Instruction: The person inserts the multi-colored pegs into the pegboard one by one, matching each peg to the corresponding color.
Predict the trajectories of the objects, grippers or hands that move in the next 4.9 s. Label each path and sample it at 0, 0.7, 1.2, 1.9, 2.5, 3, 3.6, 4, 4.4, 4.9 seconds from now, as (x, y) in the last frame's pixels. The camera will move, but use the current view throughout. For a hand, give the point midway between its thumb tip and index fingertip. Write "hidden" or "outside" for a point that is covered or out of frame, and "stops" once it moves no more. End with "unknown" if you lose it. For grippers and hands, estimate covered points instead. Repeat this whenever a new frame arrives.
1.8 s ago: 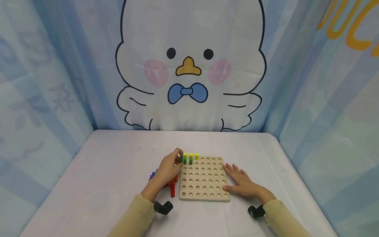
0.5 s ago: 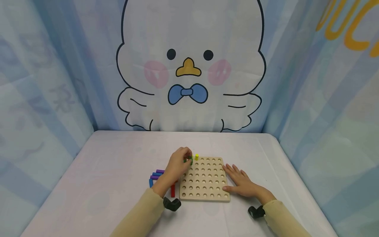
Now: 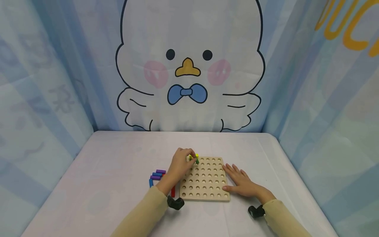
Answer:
red peg: (173, 192) (173, 192) (173, 192) (173, 192) (173, 192) (173, 194) (175, 189) (180, 176) (182, 166) (183, 165)
left hand: (197, 158) (198, 160) (197, 159) (185, 167) (177, 191) (176, 197) (180, 191) (185, 176) (186, 165) (187, 165)

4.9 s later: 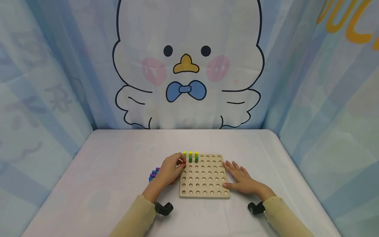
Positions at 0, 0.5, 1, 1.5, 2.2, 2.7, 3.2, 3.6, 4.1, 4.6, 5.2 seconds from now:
red peg: (168, 173) (168, 173) (168, 173) (168, 173) (169, 174) (170, 172) (174, 167) (180, 163) (187, 162) (188, 165) (190, 165)
left hand: (187, 163) (186, 163) (178, 164) (170, 168) (172, 174) (175, 173) (179, 167) (183, 162) (187, 162) (189, 164) (190, 164)

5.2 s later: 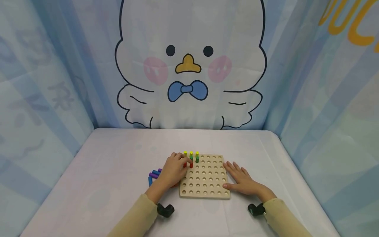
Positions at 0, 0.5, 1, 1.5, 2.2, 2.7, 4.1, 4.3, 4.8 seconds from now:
red peg: (166, 185) (166, 185) (166, 185) (166, 183) (170, 184) (180, 174) (196, 164) stops
left hand: (191, 164) (185, 163) (171, 173) (168, 182) (173, 184) (184, 173) (197, 163) stops

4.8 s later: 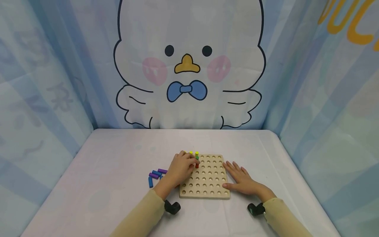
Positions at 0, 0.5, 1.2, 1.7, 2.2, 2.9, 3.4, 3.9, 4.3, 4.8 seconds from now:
purple peg: hidden hidden hidden (154, 190) (158, 188) (169, 175) (181, 167) stops
left hand: (198, 163) (194, 164) (167, 181) (157, 189) (161, 187) (174, 176) (184, 167) (187, 167) stops

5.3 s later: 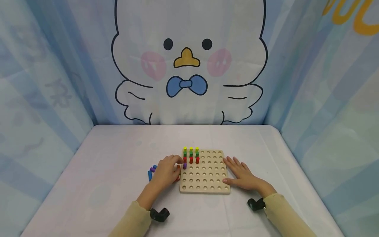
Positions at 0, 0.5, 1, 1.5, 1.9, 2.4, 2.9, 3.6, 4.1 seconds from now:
purple peg: (153, 170) (153, 170) (157, 170) (163, 168) (172, 168) (181, 160) (185, 158) (189, 162) (190, 164)
blue peg: (157, 168) (157, 168) (157, 168) (167, 167) (175, 161) hidden hidden hidden hidden
left hand: (182, 166) (159, 168) (160, 169) (167, 168) (175, 167) (185, 158) (189, 157) (193, 163) (192, 164)

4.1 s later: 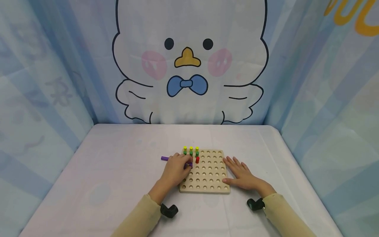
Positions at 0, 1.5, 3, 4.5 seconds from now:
purple peg: (165, 159) hidden hidden (189, 157)
left hand: (192, 164) (175, 158) (173, 160) (190, 157)

